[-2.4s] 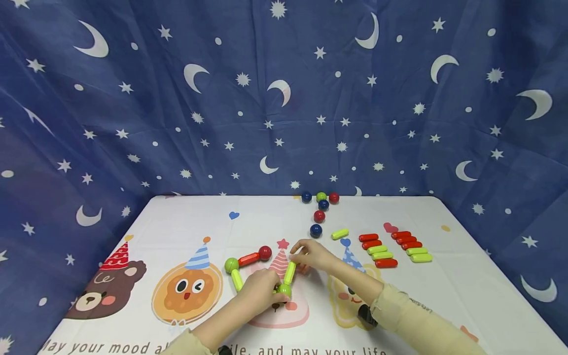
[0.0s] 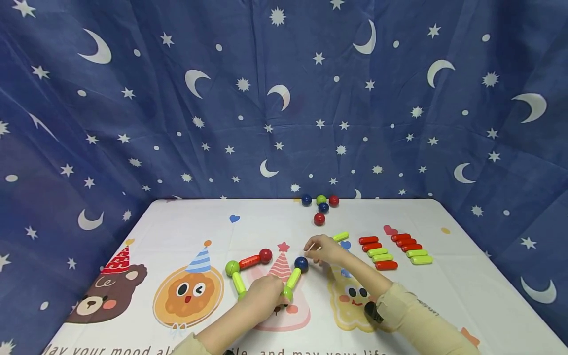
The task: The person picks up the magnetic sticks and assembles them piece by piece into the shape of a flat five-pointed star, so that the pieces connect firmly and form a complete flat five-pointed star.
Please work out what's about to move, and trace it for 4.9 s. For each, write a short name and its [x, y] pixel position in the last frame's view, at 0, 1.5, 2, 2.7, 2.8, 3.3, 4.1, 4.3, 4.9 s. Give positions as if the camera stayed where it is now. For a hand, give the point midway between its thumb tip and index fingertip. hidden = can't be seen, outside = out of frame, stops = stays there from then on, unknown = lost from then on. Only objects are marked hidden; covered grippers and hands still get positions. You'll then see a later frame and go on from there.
magnetic stick and ball assembly: [263, 278] [266, 280] [266, 279] [267, 279] [267, 280] [269, 282] [277, 273] [277, 269] [278, 268]
dark blue magnetic ball: [301, 264] [308, 274] [306, 274] [307, 275] [310, 277] hidden hidden hidden [302, 253]
red magnetic stick: [368, 240] hidden [363, 238] [298, 262] [298, 265] [296, 262] [287, 248] stops
left hand: [285, 304] [283, 311] [284, 311] [283, 310] [283, 310] [252, 261] [255, 259] stops
right hand: [305, 253] [360, 237] [355, 234] [292, 250] [292, 255] [301, 268] [293, 252] [289, 249] [295, 254]

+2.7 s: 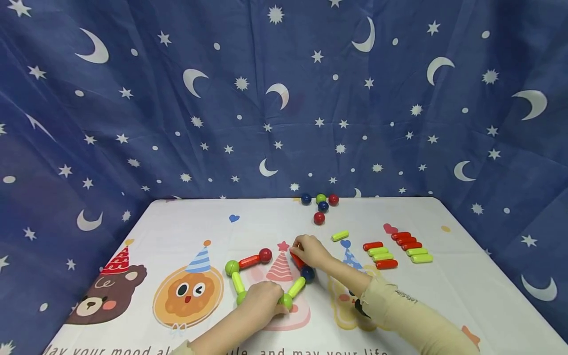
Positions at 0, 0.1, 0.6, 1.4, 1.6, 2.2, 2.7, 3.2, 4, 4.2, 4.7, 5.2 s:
magnetic stick and ball assembly: [267, 279] [267, 279] [269, 281] [276, 272] [277, 269] [278, 267] [280, 267] [280, 262] [275, 254] stops
lime green magnetic stick: [296, 287] [297, 287] [297, 287] [300, 274] [299, 272] [299, 272] [301, 274] [300, 268] [295, 258] stops
dark blue magnetic ball: [307, 274] [310, 276] hidden hidden hidden [302, 252] [304, 255] [302, 247] [297, 240] stops
red magnetic stick: [297, 261] [298, 265] [296, 262] [287, 247] [288, 245] [290, 246] [292, 248] [289, 242] [283, 236] stops
left hand: [283, 310] [283, 309] [251, 261] [255, 258] [256, 253] [255, 255] [259, 253] [266, 266] [261, 260] [261, 261] [261, 257] [255, 251]
right hand: [292, 249] [291, 255] [301, 267] [293, 251] [289, 248] [295, 253] [296, 253] [295, 249] [290, 238] [296, 248] [292, 269] [308, 260]

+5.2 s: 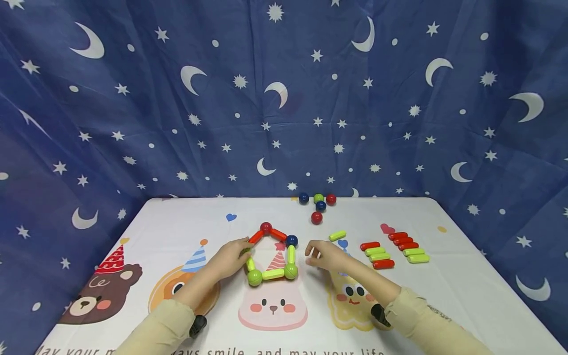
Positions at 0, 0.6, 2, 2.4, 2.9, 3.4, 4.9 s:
lime green magnetic stick: [291, 255] [292, 255] [287, 266] stops
lime green magnetic stick: [337, 235] [335, 236] [319, 256] [296, 277] [300, 275] stops
lime green magnetic stick: [375, 250] [375, 250] [375, 250] [375, 250] [375, 250] [372, 253] [359, 253]
left hand: [252, 250] [287, 273] [284, 288] stops
right hand: [306, 260] [336, 243] [317, 257] [295, 277] [314, 263] [376, 255] [363, 255]

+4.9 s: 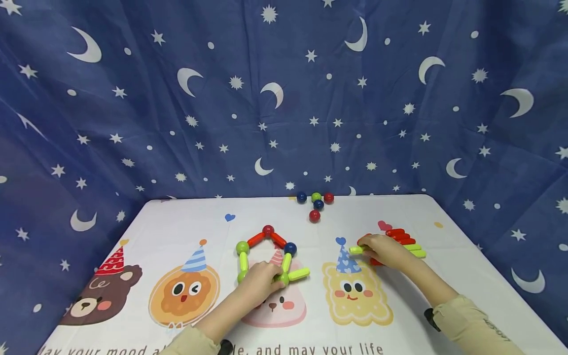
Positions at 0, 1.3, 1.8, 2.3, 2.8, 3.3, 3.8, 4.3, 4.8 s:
lime green magnetic stick: [357, 250] [301, 253] [301, 255] stops
dark blue magnetic ball: [318, 205] [318, 205] [318, 205] [317, 205] [317, 205] [321, 204] [325, 215] [318, 257] [314, 268]
right hand: [360, 252] [303, 256] [310, 231] [318, 200] [315, 202] [319, 205] [320, 216] [314, 254] [309, 265]

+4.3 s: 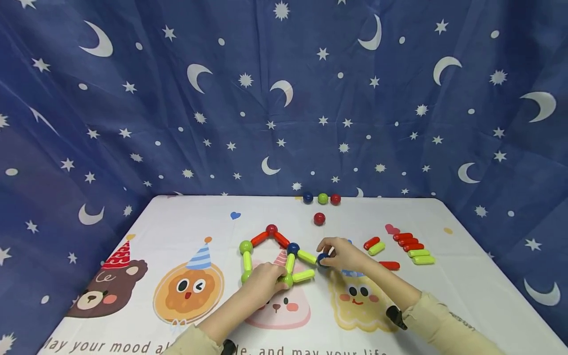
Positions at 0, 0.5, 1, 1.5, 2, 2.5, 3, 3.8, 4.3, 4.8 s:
magnetic stick and ball assembly: [274, 256] [276, 258] [277, 258] [278, 259] [281, 264] [274, 273] [266, 271] stops
lime green magnetic stick: [290, 264] [290, 264] [290, 264] [291, 263] [291, 273] [279, 280] [263, 277] hidden hidden hidden
dark blue magnetic ball: [293, 248] [292, 248] [293, 249] [295, 250] [299, 259] [295, 272] [281, 273] stops
red magnetic stick: [282, 240] [282, 239] [282, 239] [283, 241] [290, 246] [296, 256] [288, 258] stops
lime green magnetic stick: [304, 275] [303, 276] [303, 276] [304, 278] [300, 290] [276, 300] [255, 295] [259, 300] stops
lime green magnetic stick: [307, 256] [306, 260] [305, 260] [306, 261] [308, 273] [294, 291] [274, 290] stops
dark blue magnetic ball: [323, 259] [319, 270] [319, 269] [319, 271] [319, 288] [293, 312] [267, 311] stops
red magnetic stick: [389, 265] [389, 265] [389, 265] [389, 265] [389, 265] [389, 265] [387, 265] [388, 264] [354, 264] [311, 265]
left hand: [288, 286] [287, 286] [288, 286] [290, 285] [283, 295] [261, 293] [244, 277] [284, 273] stops
right hand: [320, 256] [314, 266] [314, 268] [315, 271] [309, 279] [321, 291] [379, 268] [387, 266] [354, 268] [313, 269]

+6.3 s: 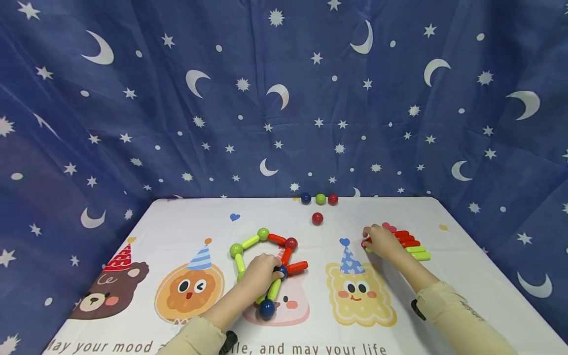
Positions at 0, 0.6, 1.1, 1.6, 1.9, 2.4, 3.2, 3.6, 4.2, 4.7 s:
red magnetic stick: [367, 242] [362, 238] [338, 235] [307, 248] stops
right hand: [362, 243] [358, 238] [341, 238] [311, 250] [307, 252] [305, 252] [321, 228] [320, 216] [316, 220] [317, 224]

